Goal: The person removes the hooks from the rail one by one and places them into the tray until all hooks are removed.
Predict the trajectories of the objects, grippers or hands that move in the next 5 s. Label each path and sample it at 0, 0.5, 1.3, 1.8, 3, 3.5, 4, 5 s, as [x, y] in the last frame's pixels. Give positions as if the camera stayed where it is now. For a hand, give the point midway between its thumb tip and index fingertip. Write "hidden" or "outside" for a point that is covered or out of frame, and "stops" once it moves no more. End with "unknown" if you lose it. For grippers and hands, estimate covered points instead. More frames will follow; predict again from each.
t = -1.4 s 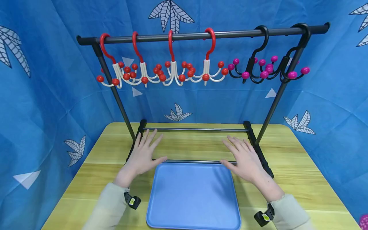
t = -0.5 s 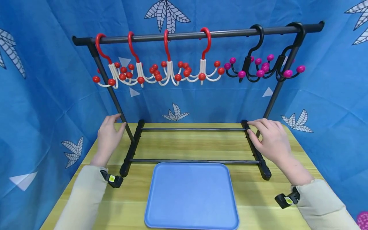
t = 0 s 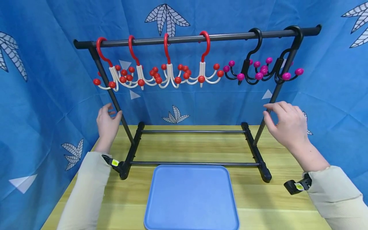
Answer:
black multi-prong hook with pink balls: [279, 65] [279, 65] [277, 65] [278, 64] [282, 57] [278, 64] [274, 77] [275, 80]
left hand: [118, 107] [116, 102] stops
right hand: [266, 109] [291, 65] [295, 38] [295, 42] [294, 35] [294, 43] [294, 58] [297, 68]

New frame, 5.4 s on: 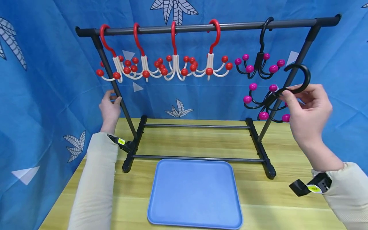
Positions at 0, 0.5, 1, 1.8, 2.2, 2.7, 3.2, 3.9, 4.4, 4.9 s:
black multi-prong hook with pink balls: [270, 98] [244, 128] [231, 146] [222, 168] stops
right hand: [287, 89] [254, 120] [239, 140] [225, 164] [223, 169] [226, 165] [241, 131] [264, 63] [268, 38] [267, 36]

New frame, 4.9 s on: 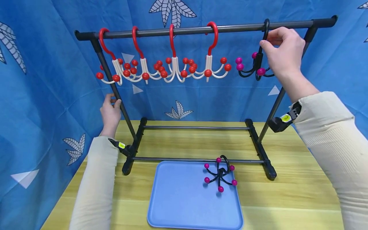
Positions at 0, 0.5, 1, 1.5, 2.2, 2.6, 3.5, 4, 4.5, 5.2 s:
black multi-prong hook with pink balls: [258, 61] [261, 56] [260, 56] [251, 81] [241, 114] [236, 129] [228, 162] [226, 178] [225, 188] [223, 192]
right hand: [264, 38] [268, 31] [268, 31] [257, 60] [247, 100] [245, 117] [235, 155] [233, 169] [231, 180] [228, 191]

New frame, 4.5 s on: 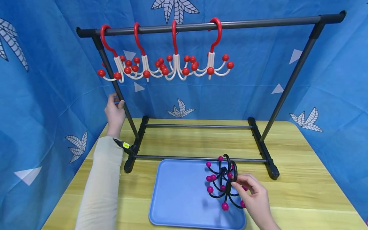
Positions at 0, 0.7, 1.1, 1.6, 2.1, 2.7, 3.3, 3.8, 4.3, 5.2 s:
red and white multi-prong hook: [210, 59] [210, 59] [210, 59] [210, 59] [210, 59] [210, 59] [210, 59] [210, 59] [211, 59] [227, 54]
right hand: [233, 179] [231, 190] [230, 194] [231, 194] [242, 172] [242, 134] [233, 88] [224, 46] [219, 36] [232, 25]

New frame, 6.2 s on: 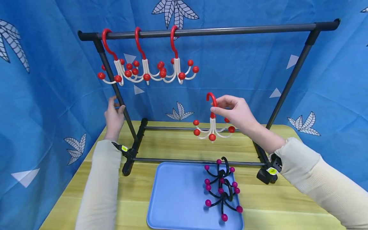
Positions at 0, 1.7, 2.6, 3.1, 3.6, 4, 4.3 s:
red and white multi-prong hook: [213, 125] [197, 172] stops
right hand: [212, 106] [203, 167] [195, 145] [182, 107] [177, 68] [173, 48] unknown

